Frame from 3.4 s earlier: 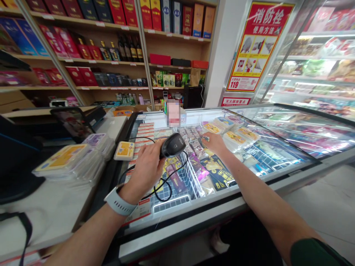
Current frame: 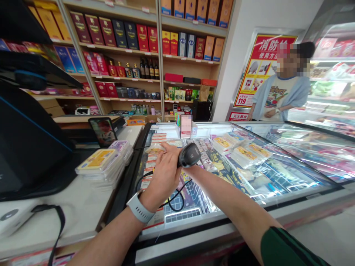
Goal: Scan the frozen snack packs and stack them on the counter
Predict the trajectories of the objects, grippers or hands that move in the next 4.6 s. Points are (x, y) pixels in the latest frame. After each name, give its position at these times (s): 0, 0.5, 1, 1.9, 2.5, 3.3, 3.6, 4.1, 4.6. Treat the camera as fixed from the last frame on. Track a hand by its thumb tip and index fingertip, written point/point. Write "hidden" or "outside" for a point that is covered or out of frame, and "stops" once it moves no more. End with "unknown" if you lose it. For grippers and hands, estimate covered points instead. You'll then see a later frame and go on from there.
yellow-label snack pack: hidden (190, 142) (202, 148) (206, 147) (209, 146) (211, 150) (209, 149) (209, 143) (208, 142)

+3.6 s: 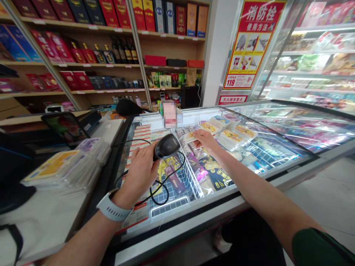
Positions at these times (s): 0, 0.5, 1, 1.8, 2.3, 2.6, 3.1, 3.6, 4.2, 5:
yellow-label snack pack: (189, 137) (189, 130) (188, 129) (188, 129) (188, 129) (188, 129) (188, 130) (208, 122) (209, 126) (209, 126)
right hand: (191, 135)/(192, 136) (194, 136)/(194, 131) (194, 135)/(195, 131) (192, 135)/(194, 131) (193, 135)/(193, 131) (192, 135)/(194, 131) (194, 135)/(194, 131) (214, 124)/(212, 119) (214, 130)/(211, 126) (209, 131)/(210, 126)

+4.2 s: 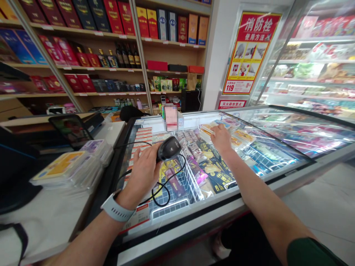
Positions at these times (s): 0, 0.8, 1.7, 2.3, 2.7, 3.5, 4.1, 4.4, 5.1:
black handheld barcode scanner: (169, 149) (168, 149) (168, 148) (164, 151) (170, 149) (169, 149) (169, 150) (168, 150) (159, 154)
yellow-label snack pack: (60, 166) (60, 166) (60, 166) (60, 166) (60, 166) (58, 167) (54, 158) (70, 153) (134, 132)
right hand: (214, 134)/(211, 130) (209, 135)/(210, 130) (202, 134)/(201, 129) (160, 134)/(158, 127) (74, 169)/(82, 152) (50, 185)/(60, 176) (67, 161)/(68, 162) (75, 154)/(83, 150) (148, 137)/(150, 130)

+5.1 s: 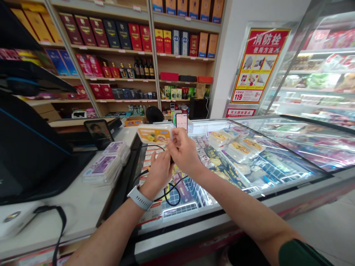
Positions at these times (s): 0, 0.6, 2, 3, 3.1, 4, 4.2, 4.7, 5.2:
black handheld barcode scanner: (171, 157) (179, 154) stops
yellow-label snack pack: (155, 136) (199, 135) (201, 144) (198, 146) (198, 145) (198, 144) (197, 144) (197, 144) (215, 146)
right hand: (167, 140)/(168, 135) (208, 141)/(210, 128) (205, 144)/(205, 146) (203, 149)/(206, 154) (203, 148)/(205, 153) (200, 148)/(202, 151) stops

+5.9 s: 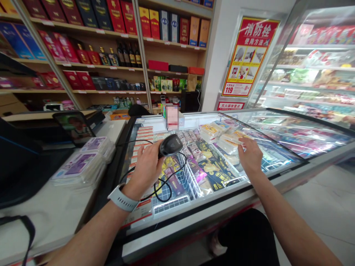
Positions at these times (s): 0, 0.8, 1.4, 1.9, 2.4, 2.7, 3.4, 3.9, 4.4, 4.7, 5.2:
black handheld barcode scanner: (170, 146) (170, 145) (170, 145) (170, 146) (170, 146) (170, 146) (170, 147) (163, 150) (168, 148) stops
purple-label snack pack: (77, 165) (77, 165) (77, 165) (77, 165) (77, 165) (77, 165) (77, 165) (77, 165) (77, 165) (77, 165) (70, 171)
right hand: (241, 145)/(238, 139) (238, 148)/(236, 140) (236, 148)/(235, 140) (230, 147)/(230, 139) (223, 146)/(222, 139) (216, 145)/(215, 138) (188, 138)/(186, 132) (156, 140)/(155, 132) (95, 166)/(95, 154) (77, 165)/(54, 159) (82, 169)/(74, 167)

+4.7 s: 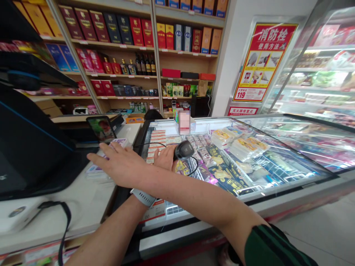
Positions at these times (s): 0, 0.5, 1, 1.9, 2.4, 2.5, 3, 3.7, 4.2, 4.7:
black handheld barcode scanner: (184, 150) (183, 151) (183, 150) (177, 152) (174, 153) (177, 152) (183, 152) stops
purple-label snack pack: (100, 167) (100, 167) (95, 153) (122, 150) (157, 139) (164, 137) (189, 129) (198, 129) (200, 141) (201, 146)
right hand: (107, 162)/(90, 156) (109, 166)/(102, 164) (111, 156)/(109, 153) (136, 156)/(135, 150) (168, 147)/(164, 139) (173, 144)/(169, 137) (195, 136)/(194, 130) (202, 138)/(199, 133) (205, 144)/(204, 140) (200, 150)/(200, 143)

